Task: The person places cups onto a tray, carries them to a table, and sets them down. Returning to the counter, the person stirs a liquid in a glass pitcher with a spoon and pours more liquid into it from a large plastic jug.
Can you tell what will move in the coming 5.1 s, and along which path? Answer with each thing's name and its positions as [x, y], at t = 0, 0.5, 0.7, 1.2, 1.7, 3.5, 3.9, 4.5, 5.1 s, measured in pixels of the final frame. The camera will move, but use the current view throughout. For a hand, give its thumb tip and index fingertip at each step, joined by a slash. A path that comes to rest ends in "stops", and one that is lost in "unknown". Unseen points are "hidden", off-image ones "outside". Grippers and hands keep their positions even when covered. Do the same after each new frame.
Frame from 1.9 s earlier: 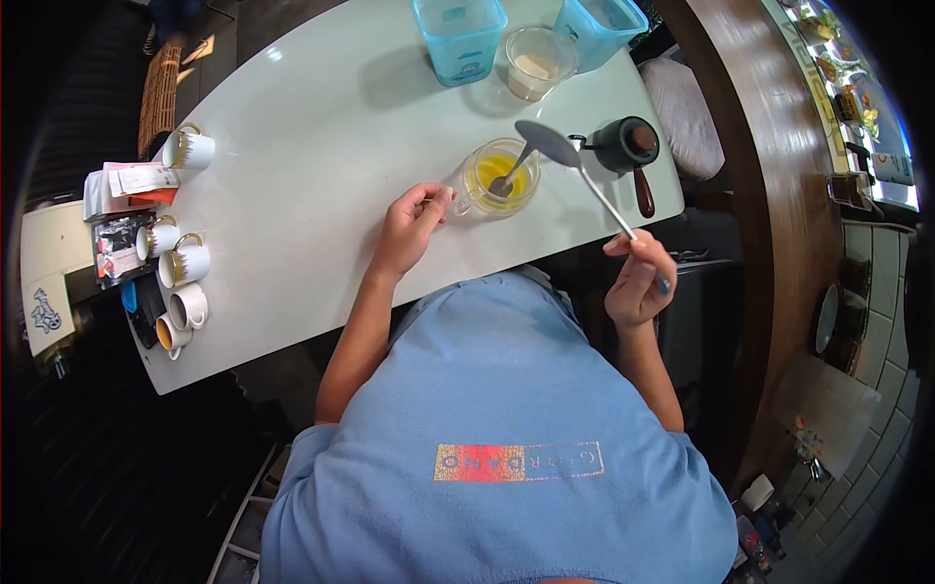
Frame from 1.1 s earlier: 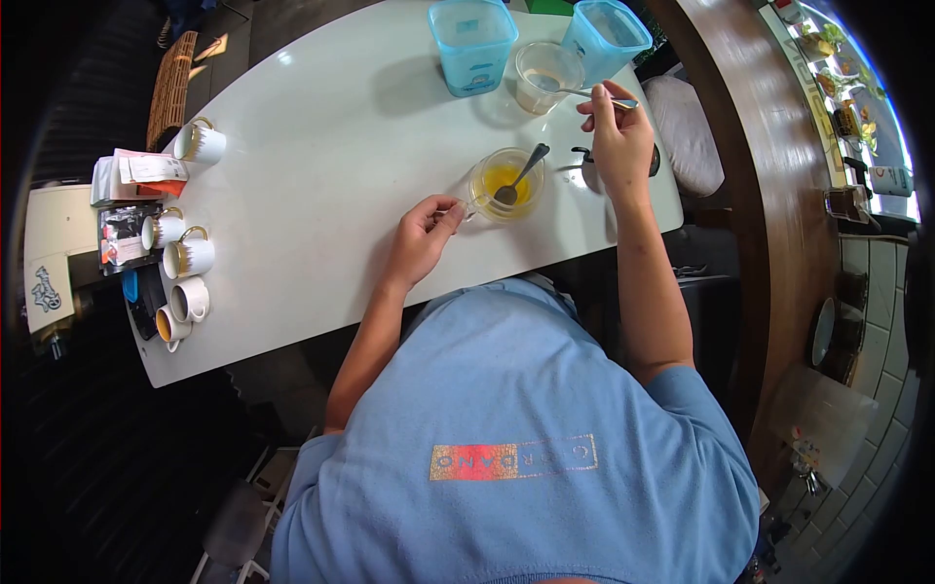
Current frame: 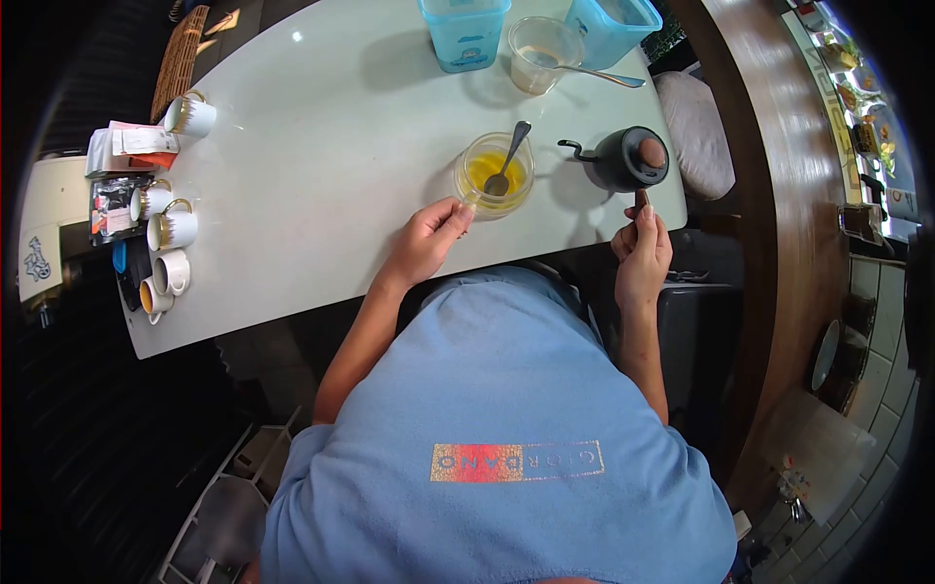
black gooseneck kettle: [631, 159] [624, 162] [619, 160] [615, 159] [607, 156] [608, 166] [602, 162] [592, 155] [609, 156]
right hand: [649, 204]/[626, 210] [642, 219]/[619, 215] [639, 217]/[617, 212] [637, 214]/[620, 210] [635, 210]/[616, 206] [634, 229]/[617, 222] unknown

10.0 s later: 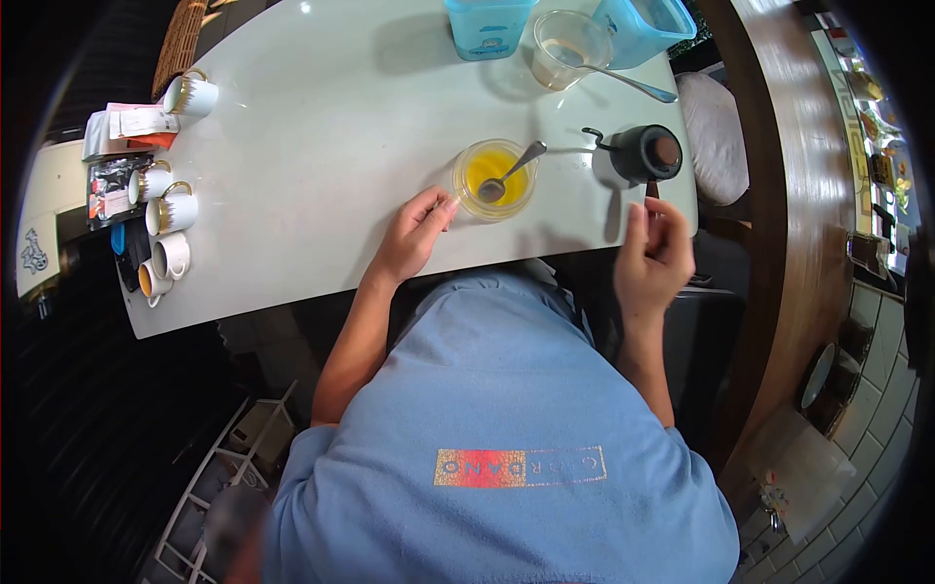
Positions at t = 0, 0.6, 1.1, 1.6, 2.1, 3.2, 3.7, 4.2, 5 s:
glass pitcher: [492, 180] [475, 178] [476, 181] [480, 181] [478, 182] [473, 183] [474, 179] [484, 177] [490, 174]
small metal spoon: [513, 171] [493, 179] [493, 162] [487, 163] [481, 183] [478, 165] [487, 164] [512, 182] [516, 171]
left hand: [449, 199]/[453, 213] [445, 202]/[450, 214] [446, 204]/[452, 216] [442, 202]/[451, 210] [447, 204]/[451, 213] [445, 204]/[450, 215] [455, 193]/[454, 194] [462, 184]/[456, 187] [468, 183]/[462, 187]
right hand: [630, 202]/[650, 198] [513, 167]/[520, 163] [503, 172]/[503, 163] [501, 169]/[498, 163] [499, 174]/[492, 164] [490, 166]/[491, 159] [500, 168]/[499, 159] [531, 172]/[527, 166] [535, 163]/[535, 154]

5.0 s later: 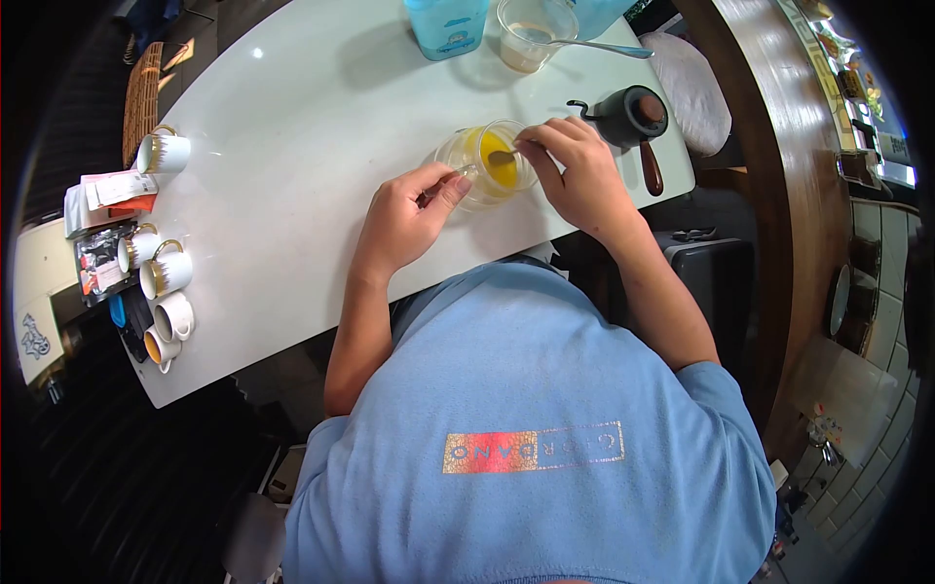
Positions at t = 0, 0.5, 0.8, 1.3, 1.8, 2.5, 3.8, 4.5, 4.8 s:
small metal spoon: [513, 155] [524, 167] [503, 142] [522, 163] [522, 164] [522, 166] [519, 158] [530, 153] [554, 123]
right hand: [530, 143]/[527, 134] [540, 148]/[539, 144] [524, 145]/[517, 134] [535, 145]/[534, 138] [532, 150]/[527, 140] [531, 149]/[529, 143] [528, 148]/[527, 137] [539, 138]/[536, 130] [594, 144]/[590, 134]

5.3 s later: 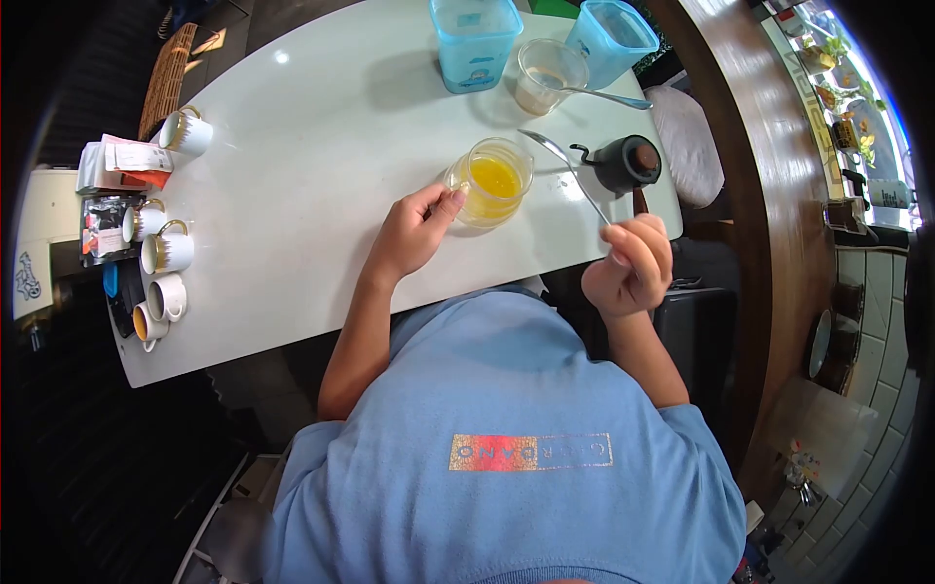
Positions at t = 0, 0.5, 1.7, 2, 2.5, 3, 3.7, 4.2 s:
glass pitcher: [489, 182] [495, 182] [516, 176] [511, 180] [596, 204] [739, 357] [750, 412] [752, 411]
small metal spoon: [571, 171] [571, 187] [656, 206] stops
large translucent plastic jug: [820, 432] [820, 432] [820, 432] [820, 432] [820, 432] [820, 432] [832, 429] [829, 400]
left hand: [461, 187]/[455, 209] [463, 194]/[458, 218] [482, 183]/[472, 209] [475, 191]/[466, 217] [555, 210]/[525, 235] [722, 360]/[692, 374] [736, 419]/[709, 427] [745, 411]/[719, 413]
right hand: [603, 232]/[609, 224] [595, 235]/[598, 225] [666, 230]/[663, 226] [649, 222]/[652, 221] [717, 273]/[718, 267] [813, 496]/[802, 506] [857, 475]/[848, 447] [872, 444]/[864, 418]

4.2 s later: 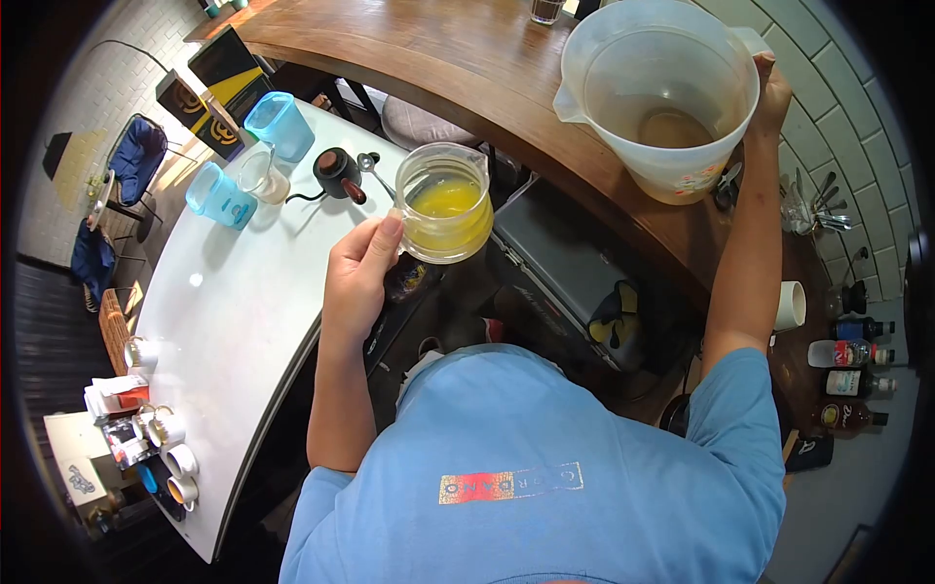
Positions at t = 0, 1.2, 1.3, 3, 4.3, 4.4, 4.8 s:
glass pitcher: [444, 203] [485, 211] [485, 215] [478, 221] [482, 227] stops
large translucent plastic jug: [662, 99] [619, 109] [618, 110] [592, 111] stops
left hand: [393, 214]/[407, 241] [450, 213]/[458, 238] [451, 215]/[459, 240] [449, 220]/[455, 248] unknown
right hand: [768, 56]/[739, 64] [693, 19]/[671, 44] [689, 18]/[668, 43] [661, 9]/[658, 41] [661, 11]/[662, 46] [659, 12]/[660, 44] [650, 7]/[657, 42]

